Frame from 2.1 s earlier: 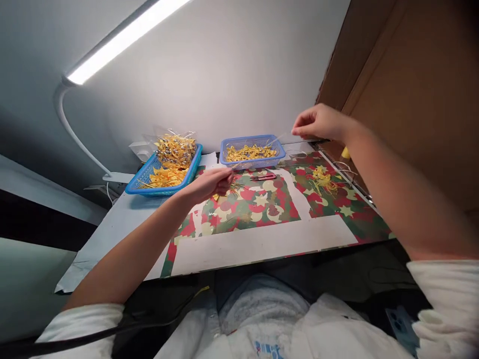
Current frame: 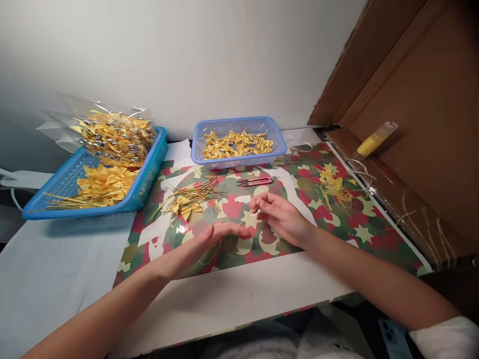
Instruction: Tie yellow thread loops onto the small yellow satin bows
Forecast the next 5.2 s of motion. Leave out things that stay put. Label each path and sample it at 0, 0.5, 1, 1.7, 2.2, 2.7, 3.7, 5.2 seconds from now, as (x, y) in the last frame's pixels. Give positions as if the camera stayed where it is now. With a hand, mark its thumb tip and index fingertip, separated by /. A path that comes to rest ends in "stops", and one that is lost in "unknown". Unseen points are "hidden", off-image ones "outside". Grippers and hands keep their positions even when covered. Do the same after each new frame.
pink thread snips: (255, 182) (255, 182) (255, 182) (255, 182) (255, 182) (255, 182) (262, 191) (274, 193)
length of yellow thread: (243, 221) (243, 229) (232, 225) (269, 197) (263, 205) (266, 201) (265, 201) (261, 202)
left hand: (213, 224)/(248, 237) (208, 263)/(238, 260) (190, 234)/(203, 226) (259, 201)/(253, 221) (260, 205)/(255, 227) (260, 206)/(254, 226) (263, 202)/(266, 222) (258, 204)/(261, 222)
right hand: (258, 201)/(255, 207) (260, 202)/(260, 209) (263, 204)/(263, 213) (281, 186)/(276, 186) (264, 206)/(260, 201) (276, 189)/(273, 193) (269, 193)/(266, 189) (276, 190)/(290, 210)

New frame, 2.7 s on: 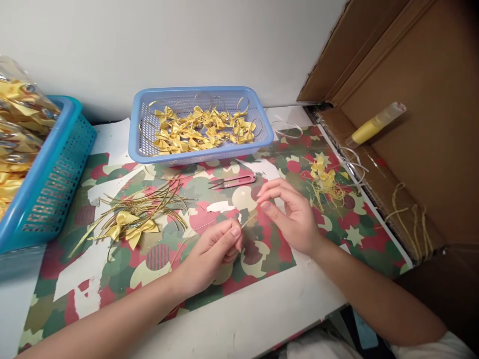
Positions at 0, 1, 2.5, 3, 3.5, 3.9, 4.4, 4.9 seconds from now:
pink thread snips: (234, 182) (244, 193) (259, 207) (236, 217) (347, 157) (284, 186) (271, 187) (271, 184)
length of yellow thread: (249, 218) (247, 220) (241, 219) (263, 251) (261, 247) (259, 239) (249, 225) (252, 227)
left hand: (240, 226)/(234, 250) (245, 226)/(249, 246) (237, 225)/(243, 246) (258, 255)/(256, 277) (256, 249)/(255, 272) (254, 242)/(254, 268) (247, 229)/(247, 253) (251, 228)/(249, 253)
right hand: (262, 201)/(258, 207) (252, 196)/(249, 189) (262, 203)/(279, 223) (239, 226)/(221, 210) (331, 164)/(324, 178) (283, 175)/(289, 197) (273, 190)/(278, 193) (252, 227)/(246, 206)

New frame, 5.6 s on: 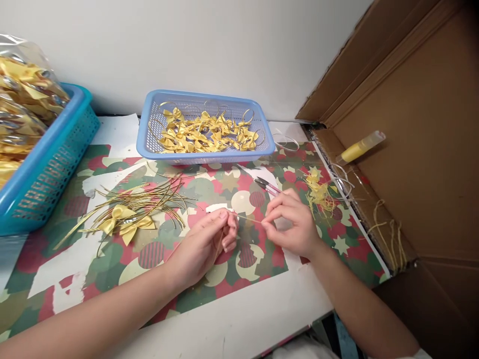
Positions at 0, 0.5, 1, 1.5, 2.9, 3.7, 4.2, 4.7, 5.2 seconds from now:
length of yellow thread: (249, 219) (255, 234) (247, 230) (247, 235) (244, 244) (245, 240) (247, 239) (249, 235) (245, 230)
left hand: (233, 212)/(233, 232) (255, 233)/(261, 245) (249, 235)/(246, 255) (248, 236)/(247, 256) (240, 243)/(228, 260) (242, 237)/(233, 256) (242, 234)/(232, 254) (238, 227)/(220, 251) (245, 227)/(230, 251)
right hand: (265, 220)/(268, 229) (262, 231)/(265, 239) (250, 237)/(250, 231) (247, 245)/(254, 246) (246, 238)/(254, 244) (247, 240)/(250, 243) (251, 243)/(253, 241) (259, 235)/(265, 241) (252, 243)/(249, 232)

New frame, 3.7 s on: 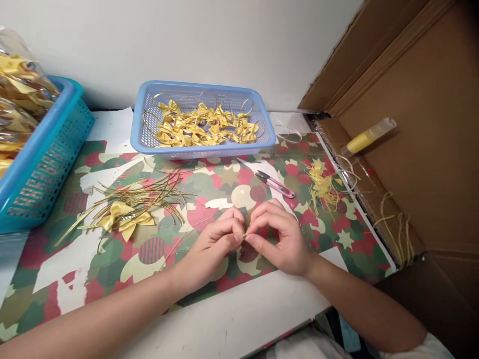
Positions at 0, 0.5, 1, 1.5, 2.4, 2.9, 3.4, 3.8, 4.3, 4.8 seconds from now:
length of yellow thread: (245, 235) (247, 234) (249, 230) (244, 225) (243, 236) (242, 227) (239, 220) (241, 225) (245, 230) (247, 235)
left hand: (242, 232)/(233, 252) (241, 230)/(232, 249) (237, 223)/(220, 247) (244, 223)/(230, 246) (240, 216)/(224, 240) (237, 213)/(222, 239) (236, 213)/(223, 240) (237, 213)/(223, 240) (245, 217)/(231, 244) (241, 219)/(227, 242)
right hand: (247, 235)/(250, 239) (251, 239)/(252, 237) (259, 230)/(266, 237) (252, 238)/(249, 228) (250, 239)/(255, 242) (255, 239)/(259, 236) (243, 230)/(242, 228) (247, 229)/(247, 233) (245, 226)/(245, 230) (247, 232)/(248, 236)

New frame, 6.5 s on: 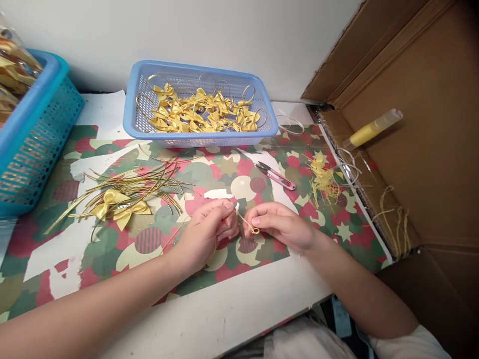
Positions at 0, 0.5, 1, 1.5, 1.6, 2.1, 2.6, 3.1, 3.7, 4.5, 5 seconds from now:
length of yellow thread: (248, 223) (247, 232) (250, 231) (255, 230) (253, 228) (249, 224) (250, 223) (256, 233) (250, 209) (251, 224) (250, 224)
left hand: (237, 205)/(221, 229) (243, 208)/(229, 230) (249, 218)/(241, 223) (254, 217)/(243, 237) (252, 216)/(242, 237) (249, 212)/(232, 231) (242, 207)/(225, 225) (254, 265)/(247, 278) (244, 204)/(250, 217) (255, 227)/(256, 229) (256, 228)/(252, 244)
right hand: (249, 222)/(252, 233) (239, 227)/(250, 233) (245, 224)/(253, 230) (253, 233)/(261, 236) (252, 233)/(258, 237) (249, 233)/(254, 237) (252, 230)/(257, 234) (269, 214)/(269, 221) (260, 215)/(258, 224) (257, 218)/(254, 225) (255, 219)/(254, 227)

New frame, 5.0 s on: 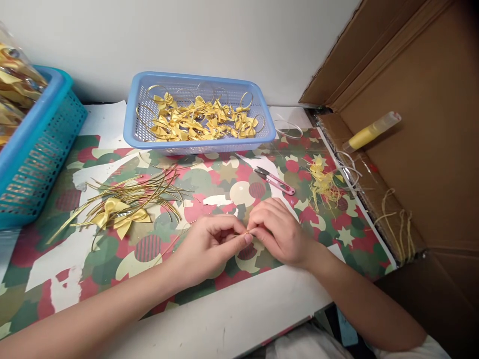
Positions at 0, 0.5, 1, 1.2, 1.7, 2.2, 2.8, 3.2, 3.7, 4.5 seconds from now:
length of yellow thread: (249, 231) (243, 222) (246, 228) (245, 233) (242, 236) (239, 232) (239, 230) (240, 227) (242, 227) (242, 232)
left hand: (254, 235)/(251, 251) (245, 227)/(243, 243) (240, 225)/(235, 246) (236, 227)/(232, 248) (238, 234)/(224, 248) (238, 232)/(224, 241) (238, 227)/(225, 238) (239, 227)/(225, 236) (241, 224)/(228, 239) (238, 216)/(224, 236)
right hand: (253, 226)/(252, 233) (247, 236)/(254, 235) (252, 229)/(258, 235) (251, 230)/(257, 236) (246, 234)/(255, 238) (245, 231)/(252, 238) (244, 229)/(249, 234) (251, 231)/(250, 234) (245, 230)/(251, 236) (248, 245)/(257, 246)

